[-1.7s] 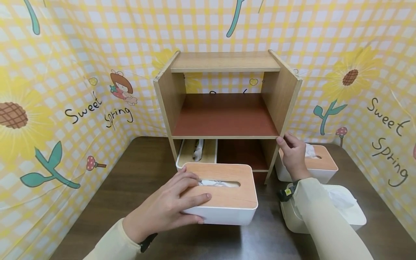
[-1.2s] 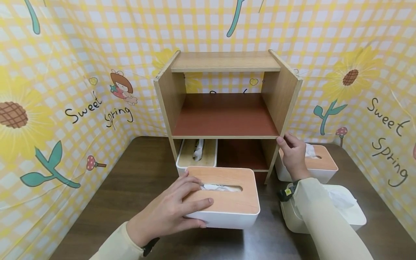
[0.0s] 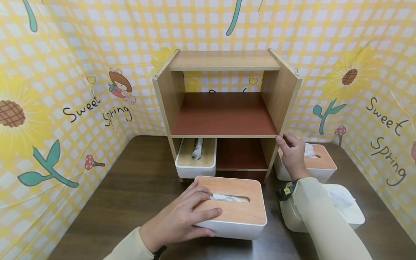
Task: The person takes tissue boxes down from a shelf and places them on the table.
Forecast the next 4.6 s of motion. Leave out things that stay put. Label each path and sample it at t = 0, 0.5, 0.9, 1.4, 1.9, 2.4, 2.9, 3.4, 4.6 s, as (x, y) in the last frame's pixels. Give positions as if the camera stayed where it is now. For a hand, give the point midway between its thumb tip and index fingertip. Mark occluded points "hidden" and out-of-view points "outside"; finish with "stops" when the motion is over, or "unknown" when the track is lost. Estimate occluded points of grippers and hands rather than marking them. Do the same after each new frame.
white tissue box with peach wooden lid: (229, 205) (233, 208) (235, 210) (238, 215) (240, 217) (242, 218) (244, 220) (247, 224) (248, 222)
left hand: (211, 222) (215, 225) (216, 228) (220, 232) (222, 234) (224, 235) (226, 237) (229, 240) (232, 239)

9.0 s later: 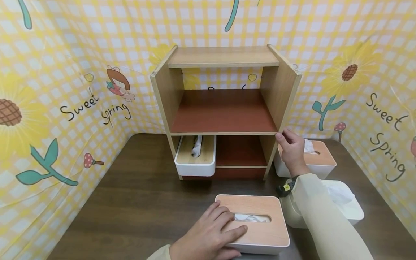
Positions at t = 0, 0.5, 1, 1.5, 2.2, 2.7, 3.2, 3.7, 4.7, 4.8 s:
left hand: (236, 239) (235, 238) (232, 237) (228, 229) (221, 210) (218, 197) (214, 187) (211, 177) (205, 161) (205, 160)

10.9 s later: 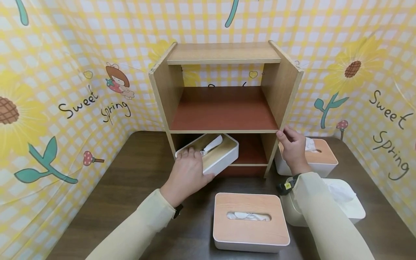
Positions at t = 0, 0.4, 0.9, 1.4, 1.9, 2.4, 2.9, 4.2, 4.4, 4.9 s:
white tissue box with yellow bamboo lid: (207, 153) (207, 154) (208, 154) (208, 155) (208, 156) (207, 157) (205, 158) (198, 164) (196, 165) (191, 167)
left hand: (198, 164) (198, 164) (197, 164) (196, 165) (194, 169) (191, 171) (189, 173) (178, 179) (175, 180) (169, 182)

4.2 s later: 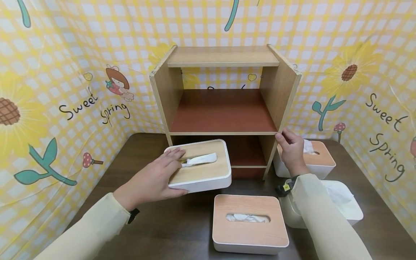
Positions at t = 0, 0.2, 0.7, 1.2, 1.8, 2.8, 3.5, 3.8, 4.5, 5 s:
white tissue box with yellow bamboo lid: (198, 165) (196, 166) (190, 168) (184, 174) (179, 181) (170, 193) (166, 201) (165, 204) (163, 207) (164, 208)
left hand: (177, 180) (175, 181) (169, 183) (162, 188) (158, 194) (148, 206) (146, 212) (144, 216) (142, 218) (142, 219)

